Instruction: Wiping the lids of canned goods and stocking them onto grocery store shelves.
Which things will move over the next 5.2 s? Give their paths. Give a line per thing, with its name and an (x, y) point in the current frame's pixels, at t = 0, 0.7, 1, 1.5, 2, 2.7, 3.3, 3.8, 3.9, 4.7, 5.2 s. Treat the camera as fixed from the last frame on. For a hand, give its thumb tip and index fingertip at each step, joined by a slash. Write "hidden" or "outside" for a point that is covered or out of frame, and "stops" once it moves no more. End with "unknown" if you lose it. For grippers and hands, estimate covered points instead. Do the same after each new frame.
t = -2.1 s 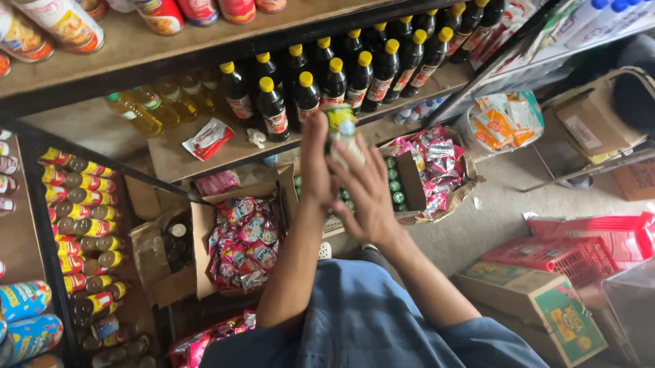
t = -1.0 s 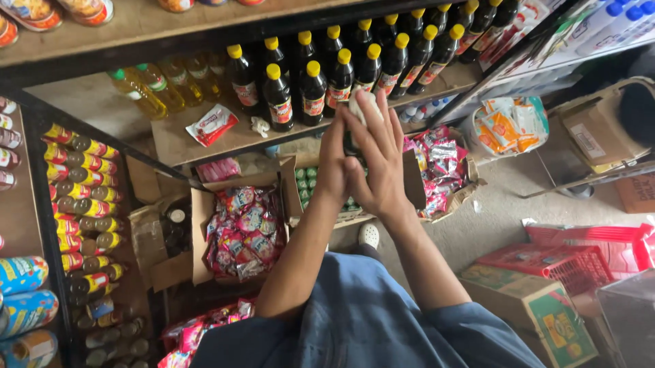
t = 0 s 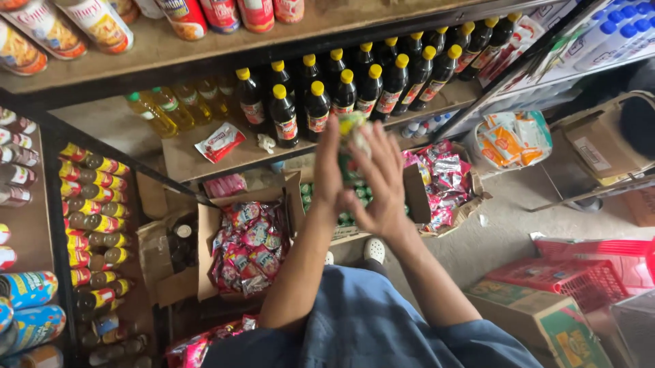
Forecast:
green Mega sardines can: (351, 143) (357, 145) (343, 128) (352, 131) (345, 128) (358, 150) (343, 134) (318, 133) (316, 131) (354, 134) (351, 139)
crumpled white wiping tissue: (359, 141) (366, 144) (360, 154) (359, 159) (351, 150) (365, 132) (348, 166) (353, 165) (366, 160) (351, 155) (364, 141)
left hand: (331, 121)/(363, 130) (350, 127)/(353, 115) (335, 107)/(338, 105) (332, 116)/(348, 118) (322, 113)/(341, 118) (360, 126)/(366, 110) (328, 113)/(342, 110) (286, 109)/(325, 111) (286, 113)/(319, 111) (336, 117)/(344, 121) (335, 123)/(334, 129)
right hand: (343, 198)/(349, 145) (350, 189)/(355, 141) (345, 206)/(346, 159) (341, 208)/(344, 165) (341, 198)/(338, 154) (350, 187)/(352, 139) (333, 217)/(330, 174) (361, 188)/(347, 168) (363, 173)/(355, 165) (361, 154)/(352, 158) (375, 137)/(365, 139)

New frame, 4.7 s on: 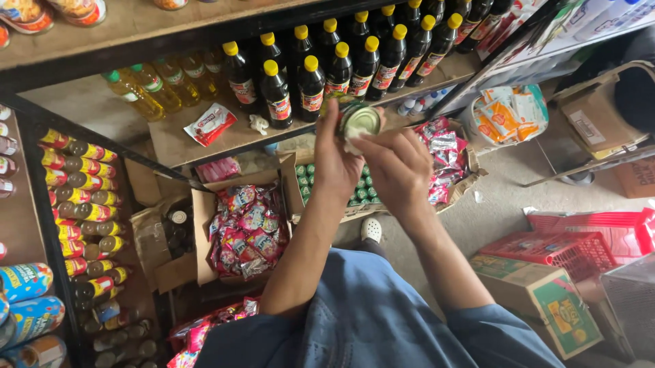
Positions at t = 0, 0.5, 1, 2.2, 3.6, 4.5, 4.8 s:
green Mega sardines can: (354, 117) (351, 122) (359, 124) (374, 113) (421, 85) (399, 88) (411, 80)
crumpled white wiping tissue: (354, 140) (367, 125) (374, 131) (400, 116) (460, 110) (445, 105) (448, 110)
left hand: (335, 99)/(343, 103) (334, 106)/(332, 112) (345, 105)/(341, 111) (357, 89)/(359, 98) (418, 61)/(408, 74) (392, 72)/(387, 83) (413, 67)/(392, 62)
right hand: (364, 138)/(355, 143) (379, 120)/(368, 122) (385, 124)/(375, 127) (411, 106)/(403, 116) (466, 102)/(464, 106) (456, 99)/(451, 104) (455, 104)/(450, 110)

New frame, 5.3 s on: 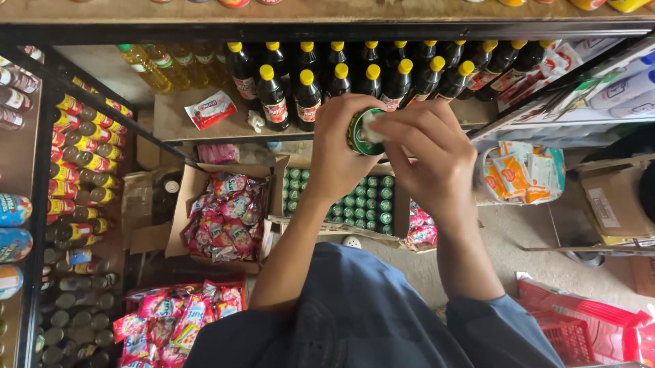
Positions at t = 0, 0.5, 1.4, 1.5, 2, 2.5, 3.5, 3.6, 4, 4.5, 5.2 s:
green Mega sardines can: (365, 131) (355, 134) (358, 130) (359, 130) (355, 126) (356, 136) (356, 139) (352, 135) (338, 113) (320, 55) outside
crumpled white wiping tissue: (372, 130) (370, 127) (361, 137) (365, 138) (364, 136) (360, 130) (358, 139) (354, 149) (367, 125) (347, 83) outside
left hand: (380, 139)/(385, 108) (365, 129)/(368, 107) (362, 128)/(368, 107) (364, 130)/(369, 108) (361, 130)/(364, 106) (373, 139)/(375, 115) (371, 153)/(371, 119) (364, 146)/(364, 116) (349, 135)/(341, 82) (341, 71)/(312, 29) outside
right hand: (385, 122)/(372, 126) (383, 124)/(369, 124) (375, 132)/(358, 134) (376, 134)/(364, 135) (375, 135)/(364, 134) (375, 127)/(363, 124) (367, 137)/(360, 130) (363, 145)/(354, 144) (369, 125)/(363, 121) (317, 90)/(326, 52) outside

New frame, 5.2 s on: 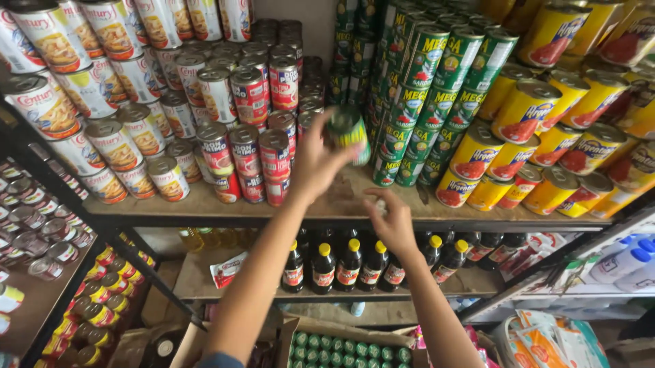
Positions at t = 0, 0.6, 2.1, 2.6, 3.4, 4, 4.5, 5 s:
green Mega sardines can: (348, 134) (351, 31) hidden hidden hidden hidden hidden hidden
crumpled white wiping tissue: (381, 206) hidden (398, 241) (434, 351) outside outside (374, 338) (352, 330)
green Mega sardines can: hidden hidden hidden hidden (413, 348) (403, 354) (366, 330) (332, 340)
left hand: (367, 150)/(339, 112) (363, 39)/(343, 14) (368, 240)/(375, 222) (381, 359)/(387, 346) (409, 352)/(423, 346) (410, 364)/(399, 338) (356, 322)/(359, 309) (332, 329)/(344, 308)
right hand: (365, 201)/(364, 191) (365, 173)/(363, 177) (387, 235)/(387, 233) (430, 358)/(433, 339) outside outside/(426, 359) outside/(367, 345) outside/(334, 318)

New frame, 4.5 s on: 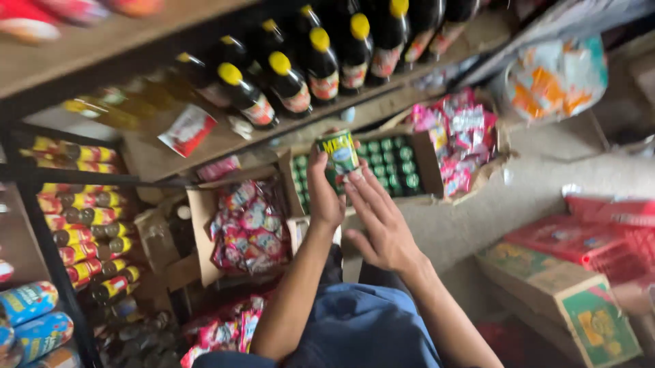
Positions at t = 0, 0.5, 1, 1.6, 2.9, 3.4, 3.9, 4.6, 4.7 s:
crumpled white wiping tissue: (353, 175) (316, 185) (260, 200) (273, 230) hidden (256, 184) (265, 185) (277, 187) (278, 187)
green Mega sardines can: (340, 156) (289, 211) (270, 227) (263, 196) (265, 202) (278, 206) (267, 188) (288, 209) (287, 220)
left hand: (325, 152)/(325, 132) (283, 198)/(296, 151) (250, 198)/(277, 182) (237, 179)/(267, 173) (236, 189)/(258, 157) (273, 187)/(280, 149) (231, 181)/(288, 139) (276, 185)/(294, 166) (270, 194)/(286, 161)
right hand: (348, 231)/(345, 186) (282, 274)/(279, 184) (258, 301)/(250, 207) (273, 315)/(264, 240) (269, 292)/(255, 216) (267, 269)/(256, 182) (271, 288)/(257, 222) (282, 260)/(268, 180) (274, 270)/(263, 197)

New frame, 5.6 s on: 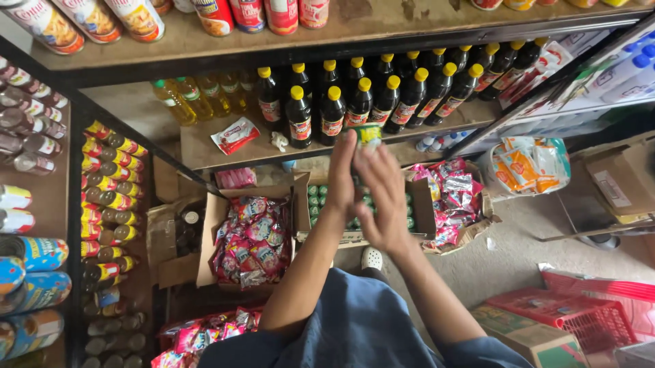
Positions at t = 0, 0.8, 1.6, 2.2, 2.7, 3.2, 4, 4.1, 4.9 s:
crumpled white wiping tissue: (368, 149) (435, 138) (388, 129) (382, 112) (383, 93) (372, 117) (366, 121) (361, 137) (361, 132)
green Mega sardines can: (366, 143) (428, 142) (385, 119) (372, 117) (380, 134) (371, 105) (362, 108) (358, 111) (355, 109)
left hand: (367, 129)/(362, 123) (411, 126)/(424, 123) (360, 112)/(379, 116) (365, 102)/(363, 98) (369, 104)/(383, 98) (352, 96)/(367, 96) (334, 102)/(363, 105) (332, 99)/(357, 105) (328, 100)/(365, 114)
right hand: (359, 211)/(356, 163) (434, 196)/(422, 150) (386, 192)/(376, 143) (374, 168)/(365, 120) (381, 156)/(374, 103) (368, 181)/(360, 129) (364, 181)/(355, 133) (366, 190)/(353, 147) (361, 184)/(349, 145)

